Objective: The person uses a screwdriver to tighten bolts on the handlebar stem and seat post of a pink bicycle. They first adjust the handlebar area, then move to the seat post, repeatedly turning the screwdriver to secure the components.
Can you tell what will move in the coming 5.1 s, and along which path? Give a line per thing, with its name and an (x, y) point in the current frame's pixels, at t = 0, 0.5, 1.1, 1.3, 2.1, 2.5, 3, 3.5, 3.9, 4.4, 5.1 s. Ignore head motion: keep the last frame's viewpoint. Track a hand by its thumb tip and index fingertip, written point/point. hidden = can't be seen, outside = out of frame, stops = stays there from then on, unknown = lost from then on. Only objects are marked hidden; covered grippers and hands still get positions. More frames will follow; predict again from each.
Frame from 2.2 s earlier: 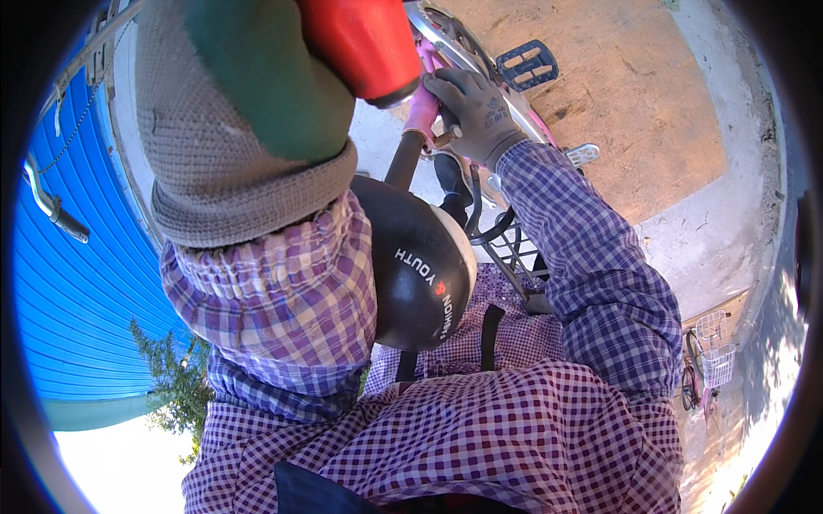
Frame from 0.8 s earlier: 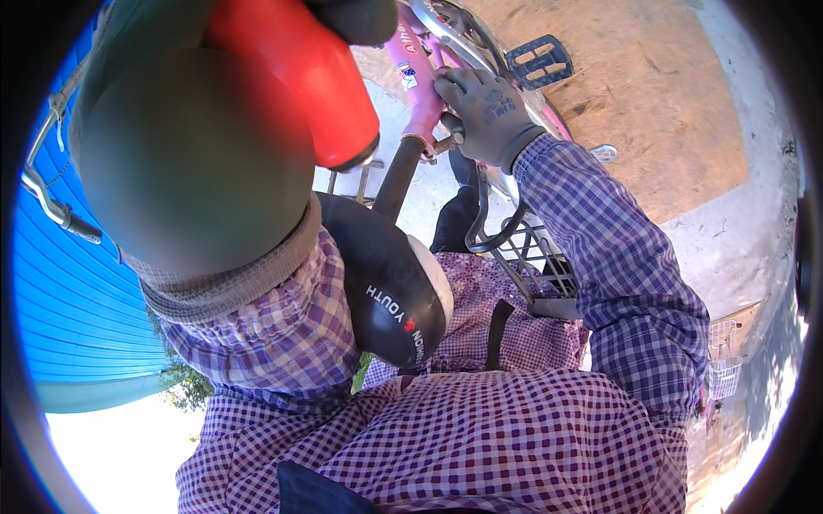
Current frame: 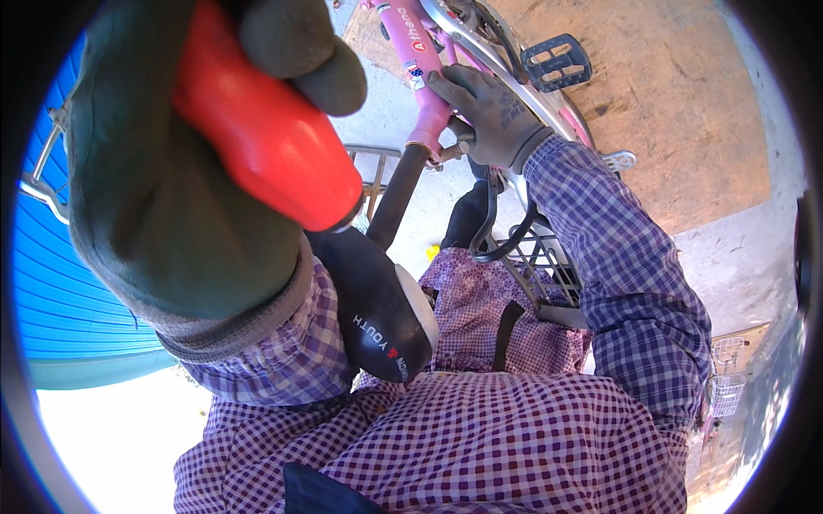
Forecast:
red-handled screwdriver: (264, 128) (264, 170) (283, 186) (272, 164) outside outside outside outside outside outside outside
right hand: (452, 120)/(431, 78) (448, 125)/(426, 83) (449, 126)/(426, 85) (448, 121)/(426, 81) (445, 106)/(456, 85) (438, 81)/(437, 83) (459, 78)/(453, 86) (477, 41)/(465, 61) (534, 58)/(531, 60) (515, 66)/(514, 71) (522, 80)/(510, 80)

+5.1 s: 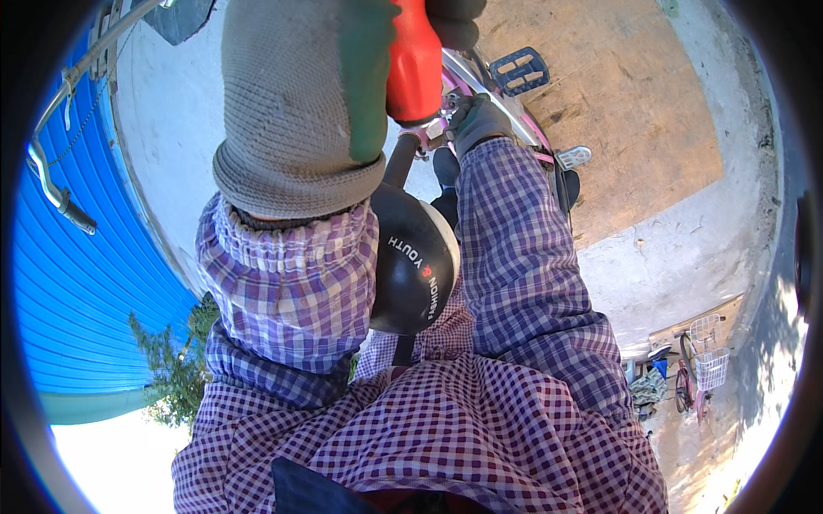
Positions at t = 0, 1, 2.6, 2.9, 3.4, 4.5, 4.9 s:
red-handled screwdriver: (414, 62) (393, 93) (256, 186) (248, 191) (239, 230) (286, 66) (302, 55)
left hand: outside outside (151, 125)/(234, 50) (144, 132)/(226, 55) (144, 204)/(206, 118) unknown
right hand: (481, 97)/(470, 98) (463, 82)/(463, 86) (442, 79)/(430, 80) (439, 78)/(427, 79) (438, 79)/(417, 78) (416, 123)/(408, 101) (396, 133)/(400, 104)

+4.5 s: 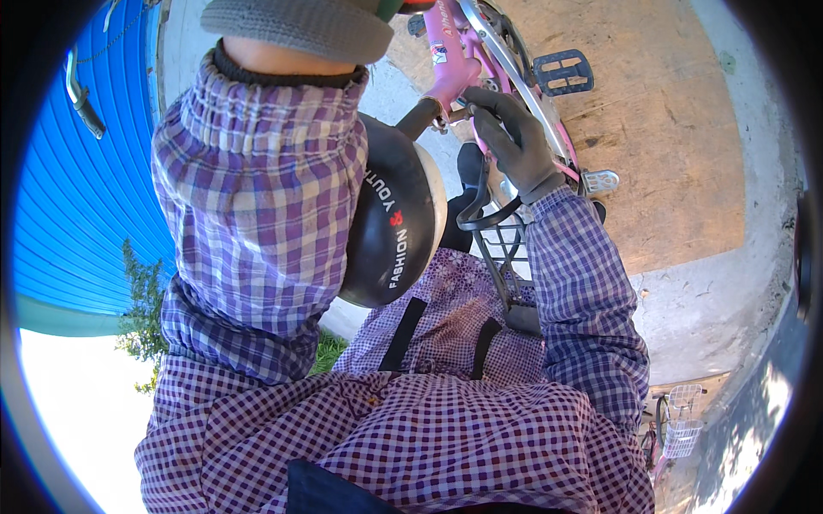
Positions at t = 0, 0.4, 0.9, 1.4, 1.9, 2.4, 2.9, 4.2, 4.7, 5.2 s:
red-handled screwdriver: (415, 5) (437, 1) outside (497, 6) hidden hidden hidden hidden hidden hidden
right hand: (476, 119)/(471, 97) (454, 124)/(463, 97) (452, 115)/(464, 107) (455, 122)/(471, 108) (462, 118)/(480, 112) (472, 128)/(485, 121) (466, 123)/(481, 118) (499, 60)/(494, 69) (458, 60)/(455, 64) (455, 68)/(447, 66)

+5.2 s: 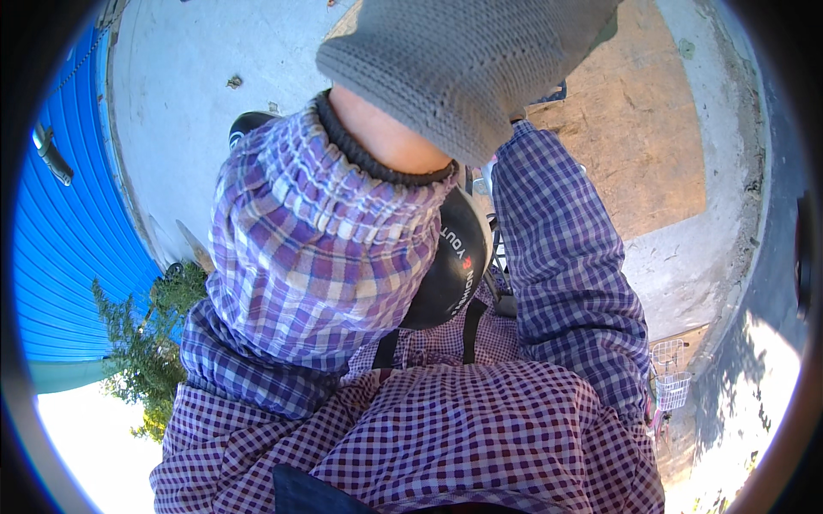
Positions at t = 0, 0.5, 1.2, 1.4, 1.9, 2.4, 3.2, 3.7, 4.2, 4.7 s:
right hand: (433, 73)/(424, 70) (452, 67)/(441, 67) (473, 136)/(469, 116) (452, 143)/(461, 119) (451, 131)/(461, 121) (483, 106)/(470, 124) (455, 121)/(459, 112) (456, 104)/(458, 114) (469, 104)/(473, 118) (478, 104)/(482, 115)

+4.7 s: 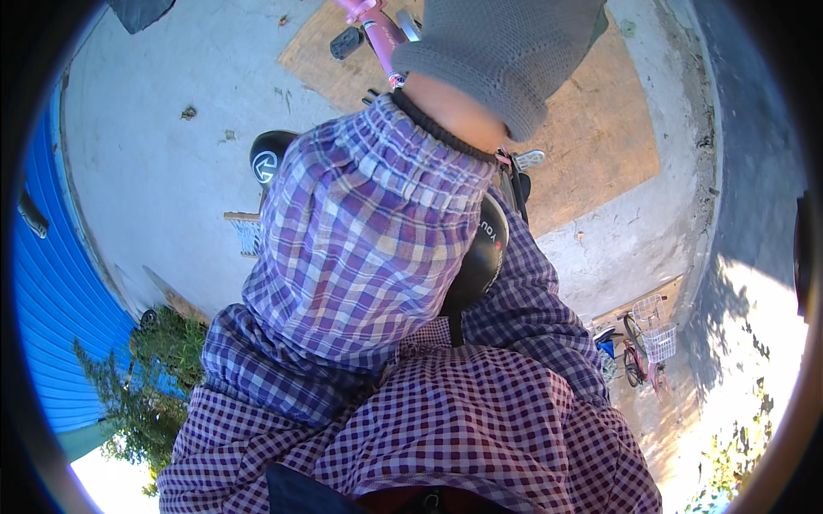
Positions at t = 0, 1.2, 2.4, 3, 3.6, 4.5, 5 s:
red-handled screwdriver: hidden hidden (518, 117) (509, 122) (510, 132) (506, 4) (618, 78)
left hand: outside outside (594, 5)/outside (589, 15)/(554, 4) (587, 18)/(558, 11) (609, 29)/(572, 21) (652, 112)/(613, 82)
right hand: (419, 119)/(425, 127) (411, 132)/(421, 134) (448, 128)/(434, 140) (456, 114)/(456, 123) (413, 88)/(409, 93) (425, 91)/(433, 94) (431, 91)/(440, 96)

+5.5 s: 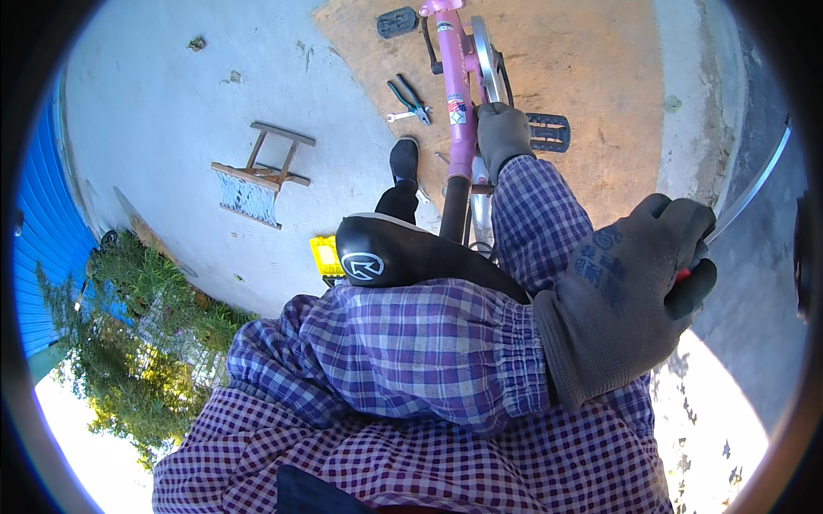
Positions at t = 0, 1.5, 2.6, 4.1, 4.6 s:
red-handled screwdriver: (694, 257) (719, 211) (566, 211) (626, 229) (655, 220)
left hand: (690, 282)/(693, 226) (693, 256)/(685, 206) (709, 244)/(695, 161) (742, 232)/(719, 179) (753, 208)/(733, 174)
right hand: (484, 106)/(479, 115) (482, 108)/(476, 107) (477, 132)/(473, 124) (454, 153)/(465, 146) (468, 150)/(475, 149)

